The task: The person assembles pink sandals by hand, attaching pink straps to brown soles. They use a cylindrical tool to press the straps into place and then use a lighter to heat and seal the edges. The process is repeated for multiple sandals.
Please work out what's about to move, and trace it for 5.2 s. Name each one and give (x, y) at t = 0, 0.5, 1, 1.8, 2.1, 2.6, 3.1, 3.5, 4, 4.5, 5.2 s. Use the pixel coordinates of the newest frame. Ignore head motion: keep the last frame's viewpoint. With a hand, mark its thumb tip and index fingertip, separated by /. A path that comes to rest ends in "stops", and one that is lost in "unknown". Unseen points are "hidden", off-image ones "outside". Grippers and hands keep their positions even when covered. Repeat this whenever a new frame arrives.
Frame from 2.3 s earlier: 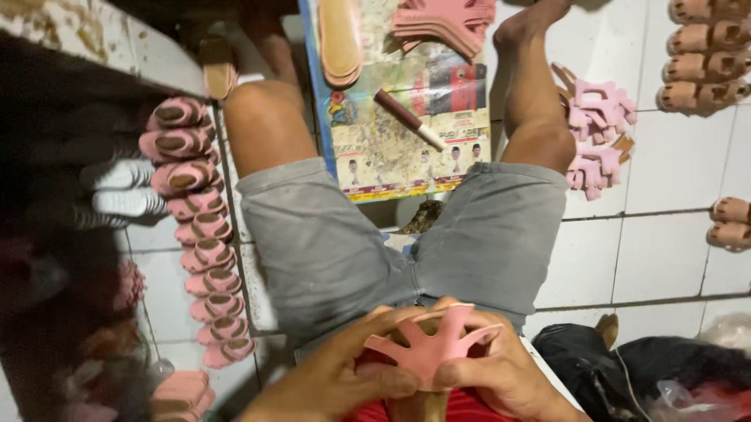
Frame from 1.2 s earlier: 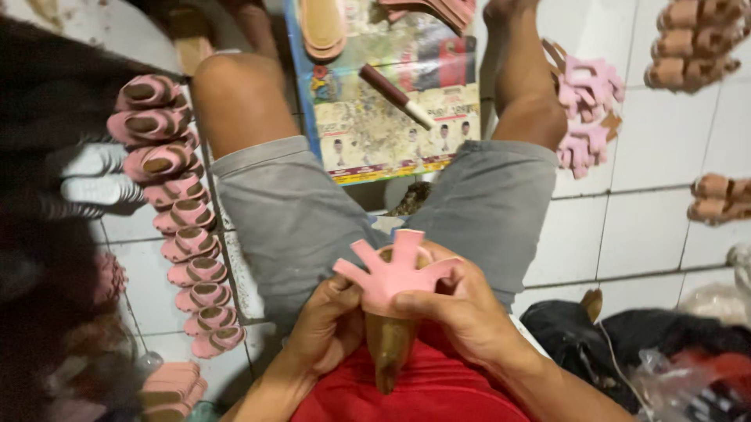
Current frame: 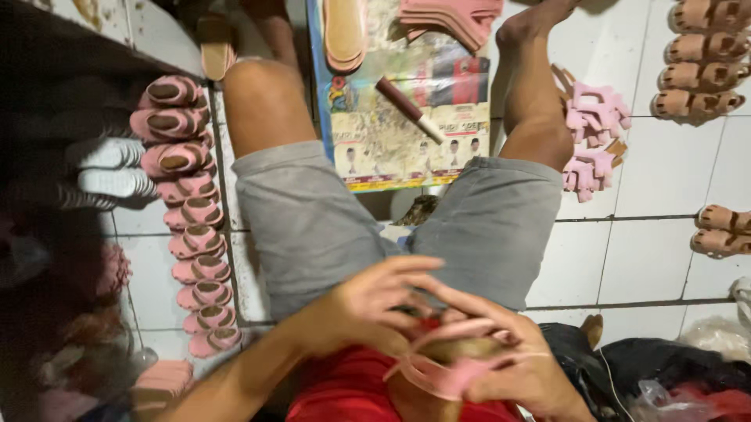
pink sandal on wooden last: (446, 373) (404, 353) (408, 370) (405, 365) (422, 395) (406, 405) (367, 367) (370, 370) (379, 359) (392, 368) (427, 357)
left hand: (414, 354)/(450, 258) (402, 355)/(401, 312) (408, 379)/(402, 334) (404, 379)/(405, 334) (408, 403)/(414, 371) outside/(391, 383) (334, 372)/(345, 323) (338, 375)/(359, 337) (369, 366)/(381, 326) (386, 378)/(390, 329) (428, 356)/(405, 326)
right hand: (468, 392)/(441, 300) (447, 320)/(438, 299) (419, 310)/(439, 316) (439, 326)/(420, 319) (455, 389)/(435, 366) (443, 405)/(418, 379) (390, 335)/(381, 325) (385, 334)/(385, 335) (414, 322)/(376, 286) (409, 322)/(414, 331) (457, 354)/(446, 307)

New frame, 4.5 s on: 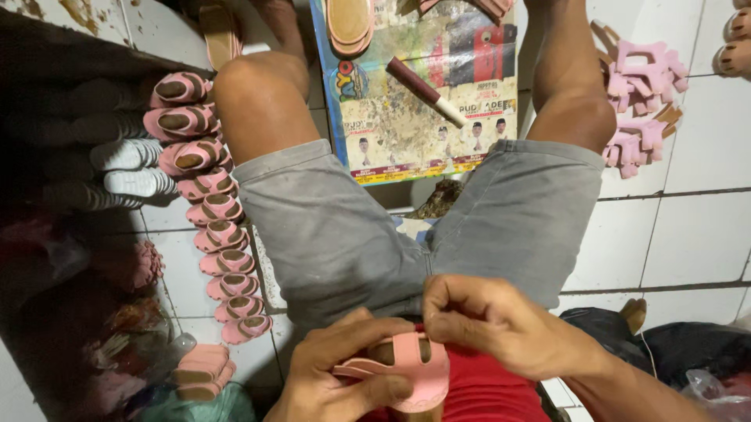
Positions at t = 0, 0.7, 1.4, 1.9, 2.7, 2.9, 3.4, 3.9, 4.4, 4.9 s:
pink sandal on wooden last: (413, 377) (425, 374) (432, 415) outside (425, 342) (406, 268) (455, 141) (425, 133) (446, 105) (414, 96)
left hand: (406, 390)/(409, 335) (451, 369)/(426, 333) (449, 371)/(511, 305) (424, 343)/(426, 346) (441, 346)/(444, 296) (391, 265)/(405, 231) (413, 165)/(392, 122) (387, 154)/(361, 118) (398, 145)/(386, 115) (428, 177)/(430, 156)
right hand: (430, 326)/(437, 336) (484, 359)/(471, 308) (516, 395)/(499, 343) (469, 379)/(450, 323) (447, 320)/(451, 247) (443, 260)/(441, 211) (611, 170)/(618, 157) (640, 54)/(658, 40) outside outside

